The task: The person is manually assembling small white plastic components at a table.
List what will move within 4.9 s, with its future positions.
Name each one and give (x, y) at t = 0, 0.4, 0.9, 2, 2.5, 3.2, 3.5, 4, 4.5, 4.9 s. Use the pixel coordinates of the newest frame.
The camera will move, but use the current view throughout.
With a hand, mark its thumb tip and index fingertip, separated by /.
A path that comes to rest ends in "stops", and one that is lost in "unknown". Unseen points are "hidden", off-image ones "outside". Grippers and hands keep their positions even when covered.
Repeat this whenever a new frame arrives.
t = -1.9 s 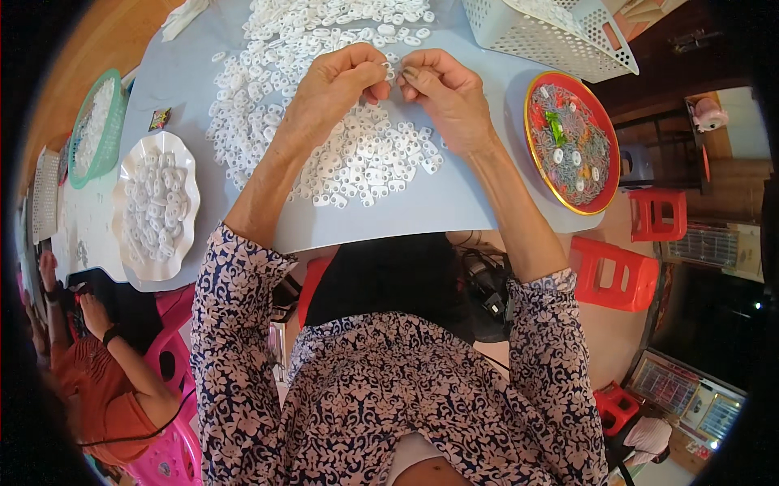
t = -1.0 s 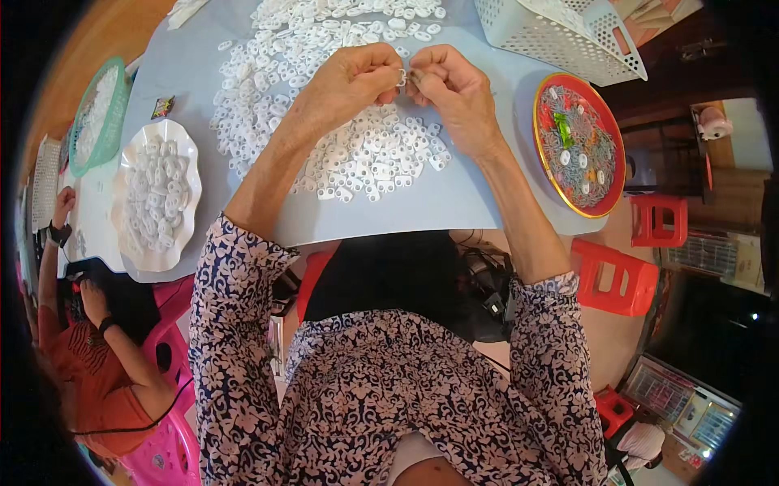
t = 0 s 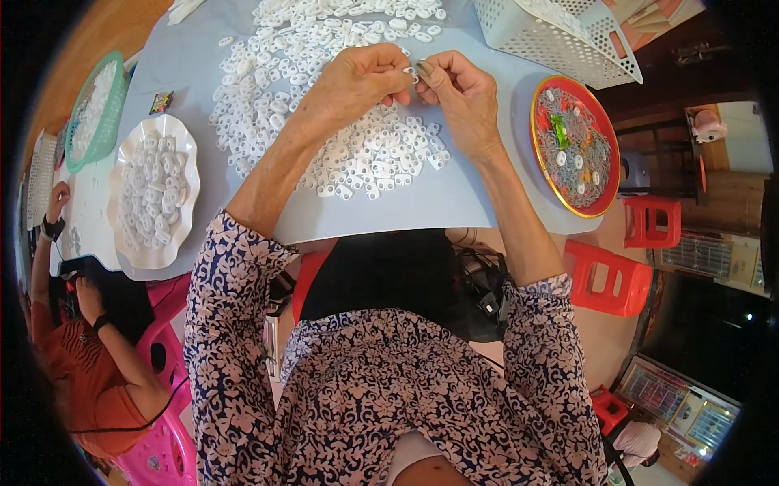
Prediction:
white plastic base piece: (411, 74) (412, 67) (426, 61) (421, 60) (419, 63) (417, 65) (414, 66) (407, 71) stops
white oval plastic cap: hidden hidden hidden hidden hidden (388, 68) (398, 57) (400, 52) (403, 54) (406, 57)
left hand: (405, 79)/(405, 87) (406, 66)/(412, 77) (384, 58)/(384, 61) (385, 78)/(383, 70) (376, 71)/(370, 70) (384, 73)/(387, 63) (386, 55)/(396, 57) (388, 51)/(396, 48) (389, 50)/(399, 48) (396, 57)/(403, 51)
right hand: (424, 66)/(418, 74) (434, 57)/(420, 69) (431, 61)/(424, 63) (427, 62)/(421, 61) (427, 64)/(420, 60) (425, 64)/(418, 63) (423, 66)/(416, 63) (414, 70)/(415, 55) stops

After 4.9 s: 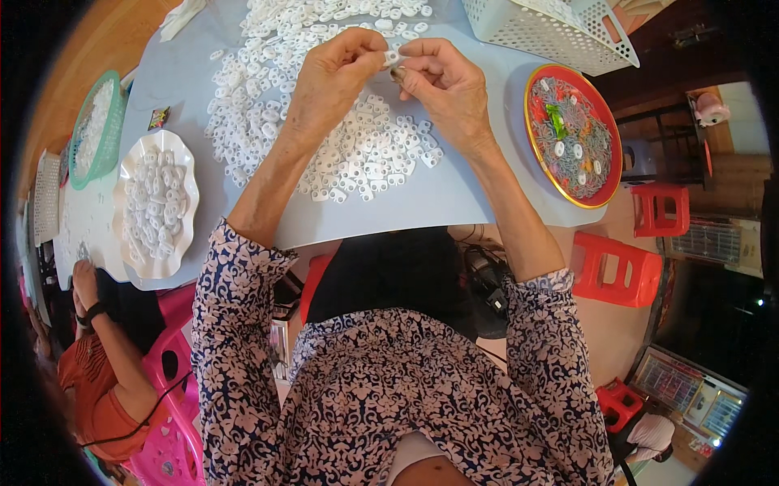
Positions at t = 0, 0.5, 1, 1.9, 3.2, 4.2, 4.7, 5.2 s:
left hand: (381, 58)/(389, 51) (387, 60)/(390, 75) (385, 57)/(384, 79) (390, 63)/(387, 82) (370, 56)/(372, 66) (348, 30)/(359, 42) (371, 53)/(378, 62) (386, 62)/(389, 73)
right hand: (401, 73)/(403, 54) (406, 72)/(402, 52) (402, 72)/(401, 53) (392, 85)/(397, 60) (423, 40)/(418, 36) (393, 65)/(388, 55) (393, 58)/(390, 51) (401, 48)/(396, 48)

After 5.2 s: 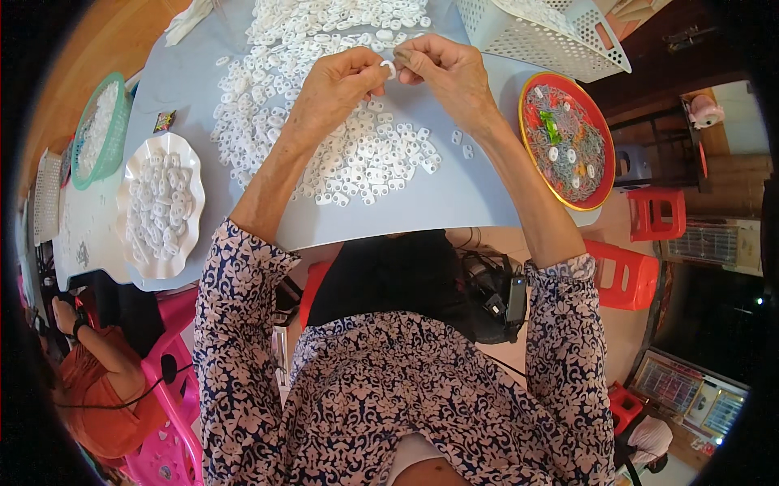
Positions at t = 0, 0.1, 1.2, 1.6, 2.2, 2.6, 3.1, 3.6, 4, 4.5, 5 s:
white oval plastic cap: (388, 69) (384, 61) (385, 71) (387, 73) (383, 68) (383, 68) (360, 43) (368, 48) (372, 49) (377, 54) (376, 55)
left hand: (385, 71)/(388, 82) (383, 67)/(387, 78) (383, 73)/(386, 83) (386, 75)/(388, 84) (381, 70)/(381, 80) (382, 71)/(383, 80) (359, 48)/(362, 57) (366, 54)/(369, 64) (370, 55)/(371, 65) (373, 58)/(376, 68) (375, 59)/(376, 68)
right hand: (399, 58)/(394, 58) (399, 62)/(395, 63) (462, 95)/(460, 92) (463, 95)/(459, 93) (465, 97)/(463, 99) (464, 97)/(459, 95) (459, 90)/(463, 93) (461, 91)/(463, 95) (459, 90)/(464, 95) (458, 89)/(461, 93) (455, 87)/(456, 87)

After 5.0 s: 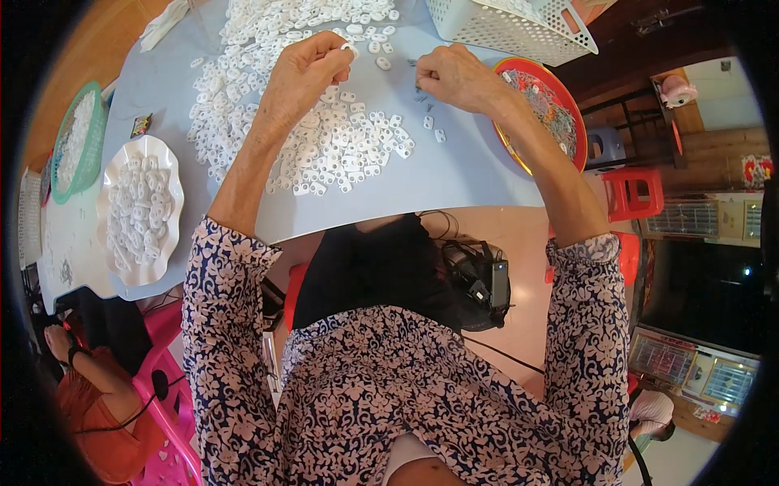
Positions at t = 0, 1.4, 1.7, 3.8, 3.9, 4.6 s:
white oval plastic cap: (349, 50) (348, 57) (347, 56) (389, 45) (389, 47) (375, 81)
small metal spring: hidden (419, 77) (415, 61) (394, 41) (394, 42) hidden
left hand: (349, 53)/(350, 63) (348, 60)/(349, 70) (348, 59)/(348, 67) (391, 52)/(397, 68) (394, 60)/(398, 73) (415, 128)/(429, 117)
right hand: (427, 78)/(428, 78) (429, 78)/(425, 74) (425, 68)/(419, 61) (402, 45)/(396, 44) (404, 44)/(398, 44) (415, 37)/(411, 44)

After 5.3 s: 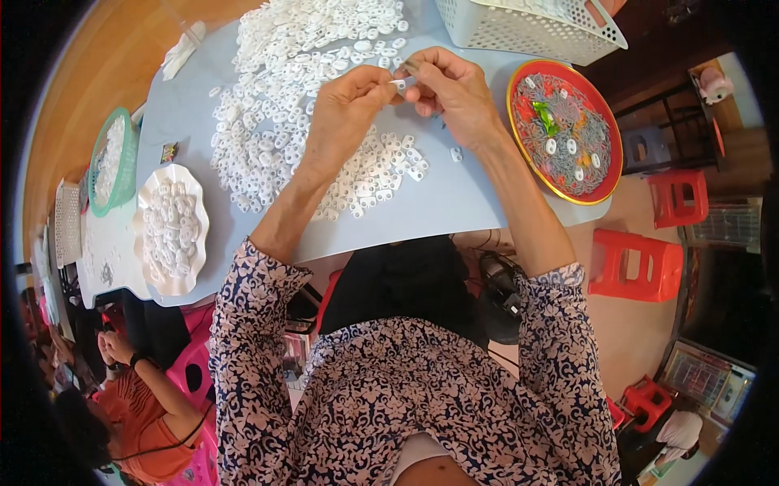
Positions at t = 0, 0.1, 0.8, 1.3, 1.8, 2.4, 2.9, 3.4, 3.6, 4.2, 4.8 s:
white plastic base piece: (398, 84) (401, 82) (389, 83) (391, 83) (392, 84) (392, 86) (389, 84) (391, 83) (391, 82) (404, 69) (393, 83)
small metal spring: hidden hidden (406, 66) (401, 73) (397, 77) (396, 79) hidden hidden hidden hidden hidden
left hand: (391, 87)/(397, 89) (391, 87)/(396, 88) (381, 82)/(392, 83) (388, 86)/(396, 87) (389, 88)/(396, 91) (389, 89)/(397, 93) (384, 87)/(393, 91) (387, 87)/(399, 90) (386, 84)/(397, 88) (359, 81)/(363, 84) (370, 82)/(376, 82)
right hand: (415, 65)/(407, 71) (413, 65)/(405, 70) (412, 68)/(406, 73) (408, 73)/(403, 79) (405, 78)/(402, 84) (404, 79)/(402, 85) (408, 69)/(404, 79) (399, 73)/(400, 82) (400, 74)/(400, 80) (412, 67)/(407, 69) (406, 81)/(400, 76)

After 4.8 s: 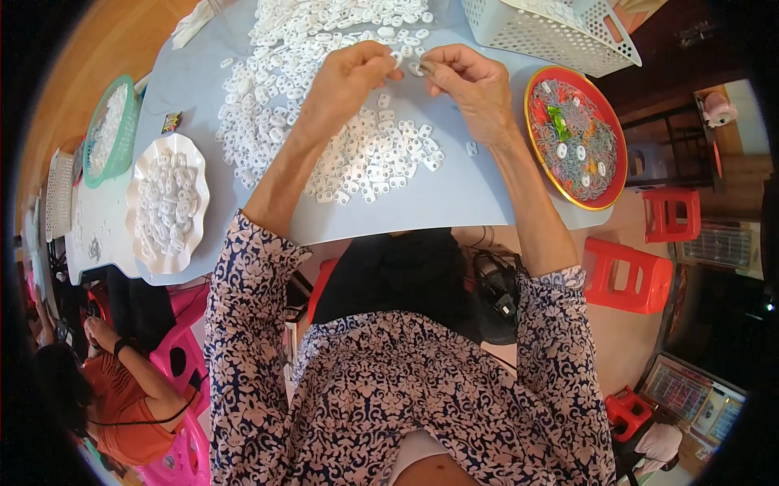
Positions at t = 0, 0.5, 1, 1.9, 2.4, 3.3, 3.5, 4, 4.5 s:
white oval plastic cap: (397, 58) (401, 64) (415, 60) (419, 71) (421, 78) hidden hidden hidden hidden
white plastic base piece: (383, 101) (383, 101) (383, 101) (383, 101) (383, 101) (383, 101) (383, 101) (386, 104) (399, 64)
left hand: (391, 66)/(396, 68) (391, 64)/(402, 70) (399, 62)/(405, 78) (403, 66)/(402, 87) (403, 71)/(401, 96) (348, 29)/(362, 35) (346, 28)/(359, 34) (359, 32)/(372, 43) (389, 57)/(402, 77)
right hand: (429, 70)/(423, 64) (419, 79)/(416, 65) (425, 75)/(416, 57) (407, 86)/(415, 65) (411, 86)/(416, 74) outside (451, 29)/(446, 20) (399, 97)/(393, 89) (412, 65)/(412, 54)

